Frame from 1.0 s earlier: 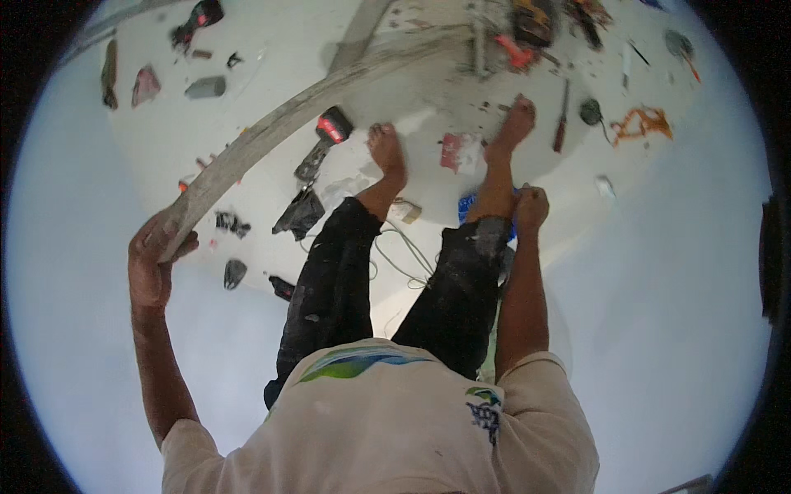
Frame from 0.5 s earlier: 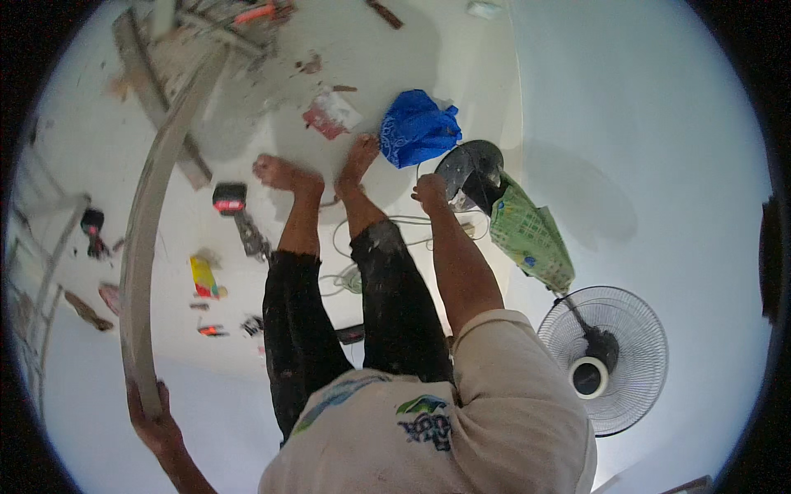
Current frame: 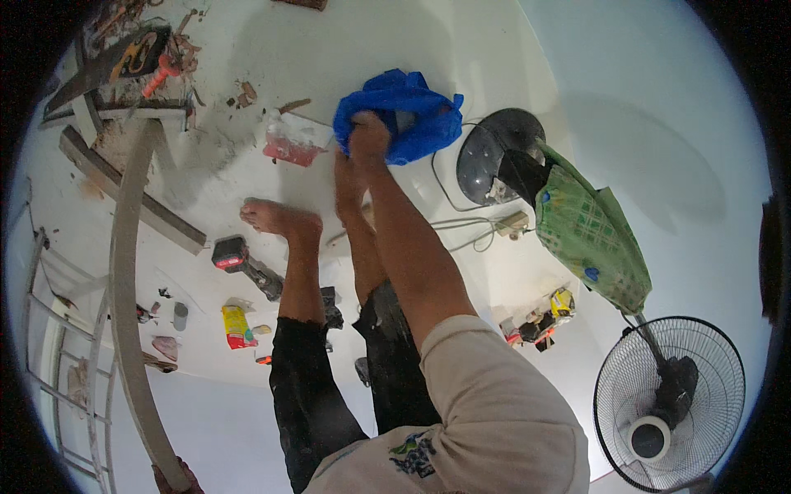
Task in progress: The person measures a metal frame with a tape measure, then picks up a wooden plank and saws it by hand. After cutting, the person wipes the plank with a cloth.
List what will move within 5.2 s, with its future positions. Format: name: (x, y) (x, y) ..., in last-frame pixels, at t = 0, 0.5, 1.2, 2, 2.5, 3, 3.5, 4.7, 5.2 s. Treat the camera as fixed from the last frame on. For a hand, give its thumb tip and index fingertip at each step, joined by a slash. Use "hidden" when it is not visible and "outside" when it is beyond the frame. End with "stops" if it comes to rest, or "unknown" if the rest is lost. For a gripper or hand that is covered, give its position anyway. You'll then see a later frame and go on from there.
long gray wooden plank: (124, 266) (126, 259) (121, 283) (117, 278) (118, 279) (114, 321) (119, 318) (113, 378) (117, 373)
blue patterned bag: (402, 117) (419, 121) (425, 123) (423, 123) (448, 141) (438, 132) (449, 133) (417, 120) (417, 120)
narrow metal scraping blade: hidden hidden hidden hidden (503, 172) (501, 164) (498, 148) (163, 421) (130, 282)
left hand: (150, 466)/(156, 454) (154, 464)/(157, 456) (145, 456)/(150, 440) (134, 456)/(137, 443) (135, 454)/(133, 438) (138, 457)/(145, 441) (142, 446)/(151, 430) (144, 458)/(153, 446) (148, 450)/(155, 437)
right hand: (358, 125)/(356, 118) (389, 128)/(399, 121) (434, 150)/(437, 153) (460, 135)/(464, 136) (509, 186)/(509, 187) (467, 155)/(475, 155) (542, 156)/(548, 144) (185, 420)/(185, 409) (160, 305)/(155, 297)

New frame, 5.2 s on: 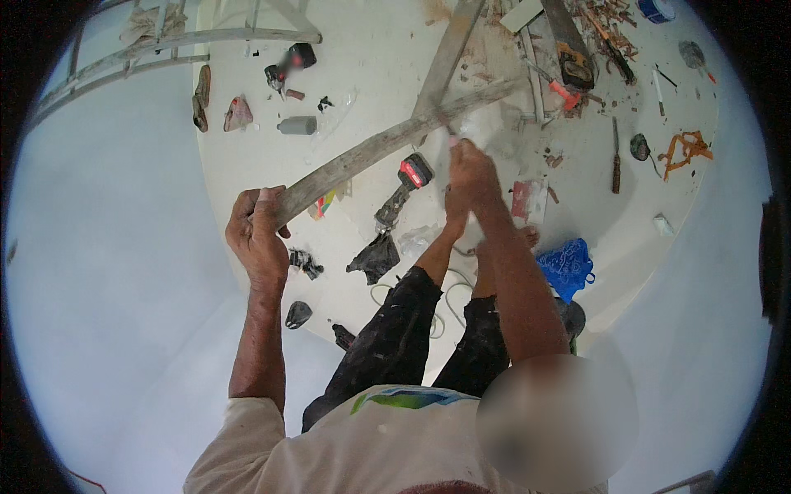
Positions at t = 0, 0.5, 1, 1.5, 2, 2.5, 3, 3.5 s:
long gray wooden plank: (393, 138) (384, 133) (391, 114) (383, 114) (390, 108) (396, 107) (414, 105) (422, 106)
narrow metal scraping blade: (446, 127) (380, 156) (418, 140) (367, 160) (419, 150) (430, 148) (456, 115) (465, 122)
left hand: (262, 192)/(279, 193) (246, 199)/(260, 198) (252, 168)/(245, 147) (255, 170)/(253, 154) (256, 154)/(260, 139) (256, 151)/(262, 136) (267, 137)/(273, 125) (263, 122)/(269, 96)
right hand: (438, 165)/(442, 157) (413, 165)/(420, 148) (419, 171)/(427, 166) (404, 180)/(409, 174) (428, 160)/(439, 156) (430, 169)/(436, 169) (445, 148)/(446, 157) (451, 156)/(451, 147)

